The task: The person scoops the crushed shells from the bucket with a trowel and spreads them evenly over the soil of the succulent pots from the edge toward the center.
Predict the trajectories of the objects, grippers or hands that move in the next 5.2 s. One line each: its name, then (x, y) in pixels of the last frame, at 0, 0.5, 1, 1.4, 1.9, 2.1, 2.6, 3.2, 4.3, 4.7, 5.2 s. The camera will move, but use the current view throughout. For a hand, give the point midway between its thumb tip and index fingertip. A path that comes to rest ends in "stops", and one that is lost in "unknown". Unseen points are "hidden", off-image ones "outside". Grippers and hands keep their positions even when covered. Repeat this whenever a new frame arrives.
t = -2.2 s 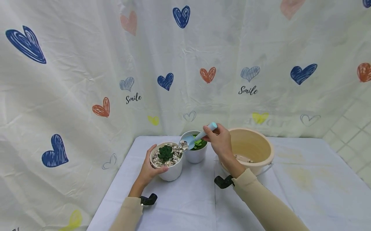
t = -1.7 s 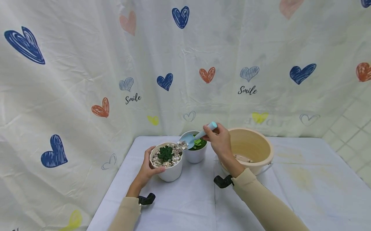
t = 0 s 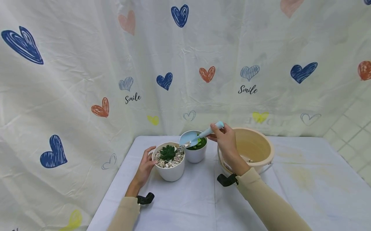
light blue trowel: (199, 136) (199, 136) (198, 137) (197, 136) (196, 136) (195, 136) (194, 136) (195, 135) (193, 134) stops
left hand: (160, 154) (162, 152) (166, 154) (169, 157) (167, 157) (167, 156) (164, 156) (163, 155) (169, 158) stops
right hand: (216, 126) (215, 125) (213, 126) (212, 126) (210, 126) (209, 127) (208, 127) (210, 126) (207, 127) (204, 128) (204, 130)

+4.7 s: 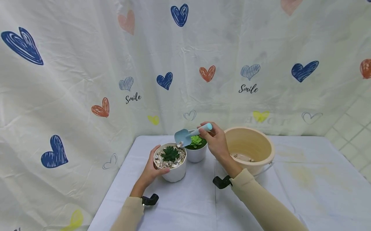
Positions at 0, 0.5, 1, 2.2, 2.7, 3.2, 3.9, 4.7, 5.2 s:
light blue trowel: (191, 134) (190, 134) (197, 133) (235, 127) (254, 129) (263, 134) (254, 141) (253, 145) (251, 150)
left hand: (169, 156) (169, 156) (168, 157) (165, 158) (163, 154) (194, 140) (230, 142) stops
right hand: (204, 128) (204, 129) (212, 127) (258, 123) (281, 127) (286, 130) (260, 134) (255, 139) (255, 140)

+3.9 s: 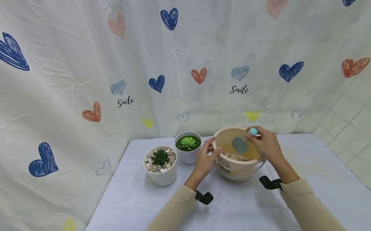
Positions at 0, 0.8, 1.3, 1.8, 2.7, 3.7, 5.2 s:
light blue trowel: (246, 140) (245, 144) (243, 149) (239, 149) (240, 145) (250, 139) (251, 138)
left hand: (223, 142) (224, 142) (224, 141) (224, 141) (224, 142) (224, 142) (201, 164)
right hand: (252, 133) (247, 138) (247, 139) (243, 138) (252, 129) (273, 128) (275, 128)

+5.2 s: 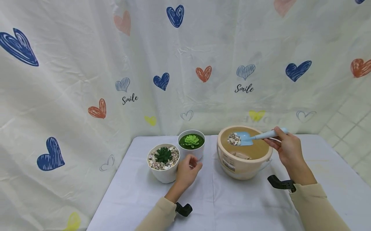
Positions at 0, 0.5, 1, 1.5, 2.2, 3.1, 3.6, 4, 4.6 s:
light blue trowel: (255, 138) (255, 138) (255, 138) (255, 138) (248, 133) (219, 134) (210, 135) (206, 136) (204, 137)
white pot with light green succulent: (191, 146) (191, 146) (191, 146) (191, 145) (194, 152) (196, 155) stops
left hand: (204, 163) (199, 163) (194, 156) (194, 143) (197, 149) stops
right hand: (280, 128) (280, 128) (281, 128) (281, 128) (272, 123) (239, 123) (228, 124) (222, 124) (219, 126)

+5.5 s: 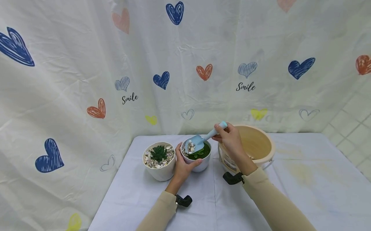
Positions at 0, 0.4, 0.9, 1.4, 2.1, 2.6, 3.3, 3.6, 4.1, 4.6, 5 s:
light blue trowel: (205, 138) (205, 138) (205, 138) (205, 138) (204, 137) (204, 136) (220, 129) (243, 130) (261, 141) (255, 147) (250, 150)
left hand: (196, 151) (195, 150) (196, 150) (195, 149) (194, 149) (195, 149) (197, 148) (208, 149) (230, 150) (231, 144) (231, 144)
right hand: (220, 126) (220, 127) (219, 127) (220, 127) (218, 127) (218, 127) (243, 121) (269, 122) (275, 130) (258, 139) (252, 142)

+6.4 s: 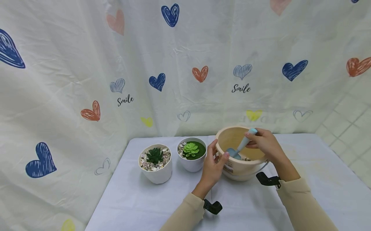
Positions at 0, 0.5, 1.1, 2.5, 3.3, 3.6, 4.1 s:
light blue trowel: (241, 147) (242, 143) (244, 140) (250, 137) (233, 131) (224, 131) (213, 134)
left hand: (227, 146) (227, 146) (227, 146) (227, 148) (198, 151) (195, 152) (194, 152)
right hand: (250, 134) (256, 129) (267, 127) (278, 128) (257, 121) (246, 122) (234, 124)

